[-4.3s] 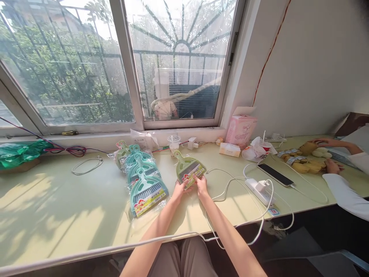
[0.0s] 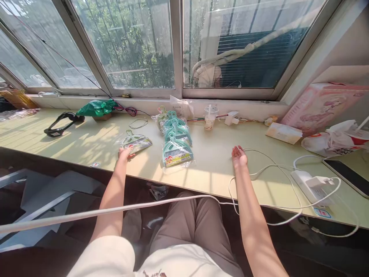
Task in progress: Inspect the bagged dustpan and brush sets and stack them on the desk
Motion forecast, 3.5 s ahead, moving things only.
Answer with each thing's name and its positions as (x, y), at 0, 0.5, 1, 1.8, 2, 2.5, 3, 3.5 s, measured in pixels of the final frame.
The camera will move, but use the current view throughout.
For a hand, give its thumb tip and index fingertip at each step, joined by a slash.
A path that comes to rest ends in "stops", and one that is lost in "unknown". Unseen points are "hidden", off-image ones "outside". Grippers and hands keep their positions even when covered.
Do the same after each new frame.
teal dustpan and brush set: (176, 152) (176, 152) (180, 150) (211, 139) (208, 138) (208, 137) (213, 138) (215, 140)
colorful paper label card: (178, 159) (178, 159) (181, 158) (215, 147) (219, 147) (270, 157) stops
clear plastic bag: (177, 155) (177, 155) (180, 153) (211, 141) (208, 140) (207, 136) (209, 135) (177, 127)
right hand: (240, 148)/(239, 147) (237, 150)/(239, 147) (237, 149)/(238, 147) (216, 147)/(218, 149) (225, 145)/(227, 148) (222, 144)/(220, 147) (219, 145)/(220, 147) (224, 146)/(224, 148)

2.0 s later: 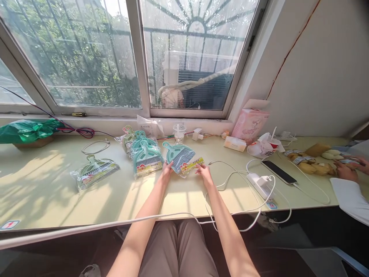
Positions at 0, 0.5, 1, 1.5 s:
colorful paper label card: (192, 165) (232, 168) stops
clear plastic bag: (180, 159) (180, 156) (181, 155) (148, 150)
left hand: (175, 160)/(172, 157) (176, 161)/(172, 156) (179, 164)/(178, 157) (135, 157)/(140, 150)

